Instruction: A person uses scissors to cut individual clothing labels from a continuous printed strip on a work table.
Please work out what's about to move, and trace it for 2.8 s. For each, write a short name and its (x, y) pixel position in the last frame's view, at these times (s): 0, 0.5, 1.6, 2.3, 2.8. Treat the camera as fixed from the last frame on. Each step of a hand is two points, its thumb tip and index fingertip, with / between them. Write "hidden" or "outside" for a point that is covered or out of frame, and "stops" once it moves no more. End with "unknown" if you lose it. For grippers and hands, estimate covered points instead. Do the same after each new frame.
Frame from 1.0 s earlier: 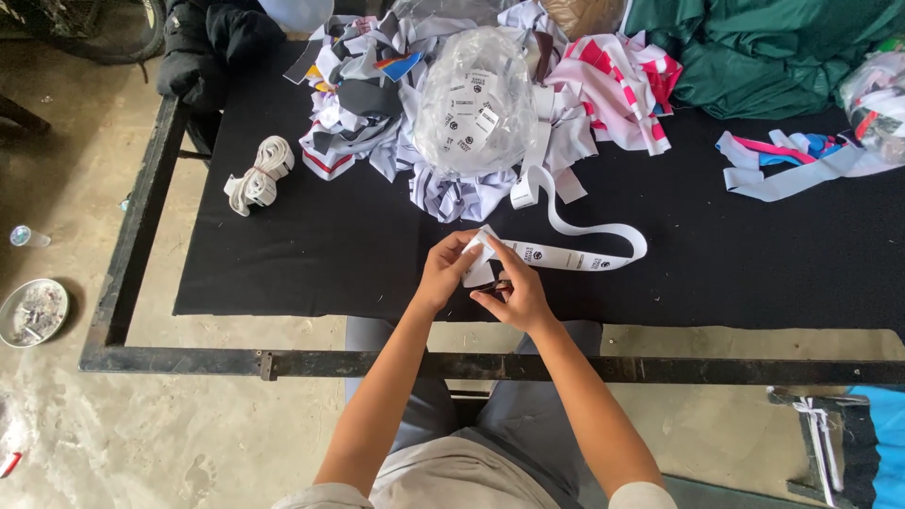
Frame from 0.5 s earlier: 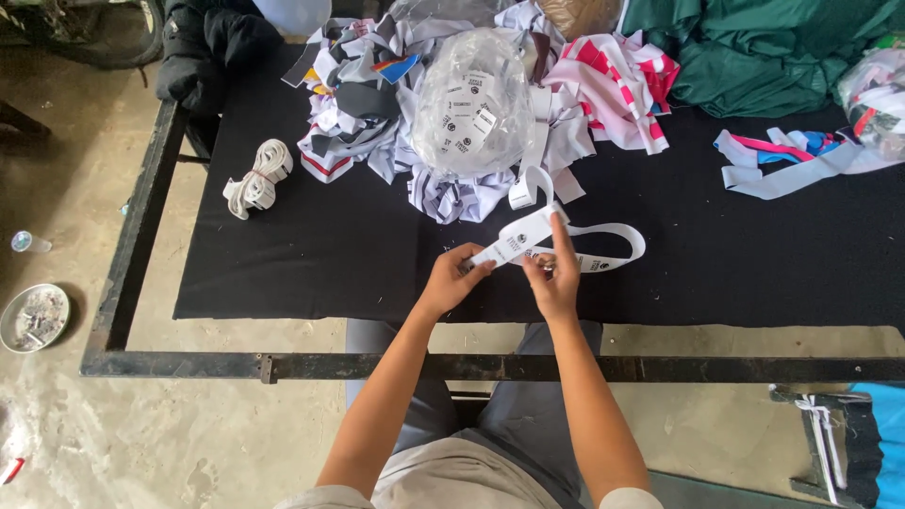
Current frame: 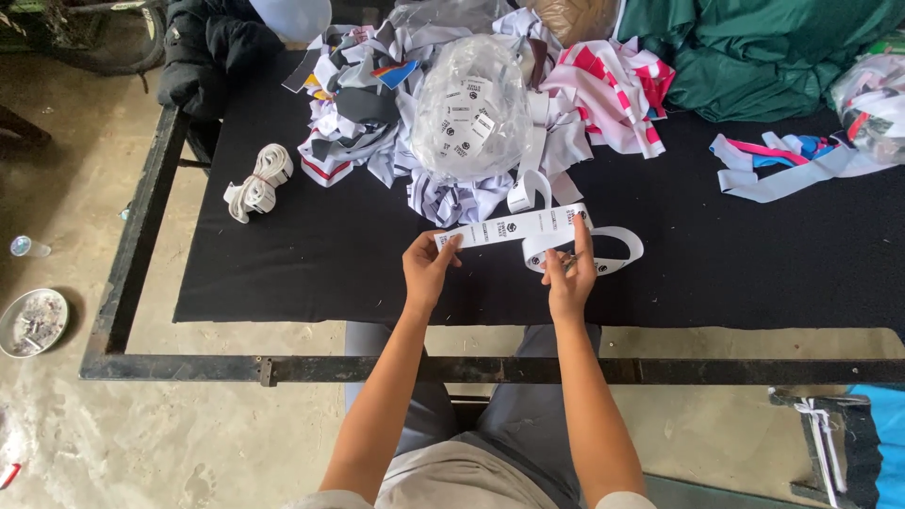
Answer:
small dark scissors: (566, 262) (575, 262) (541, 260) (532, 257) (508, 253)
left hand: (460, 238)/(455, 239) (456, 236)/(450, 236) (365, 228)/(369, 231) (479, 251)/(475, 248) (488, 262)/(493, 257)
right hand: (552, 251)/(579, 218) (559, 246)/(594, 214) (529, 252)/(534, 246) (516, 256)/(527, 238) (513, 257)/(507, 242)

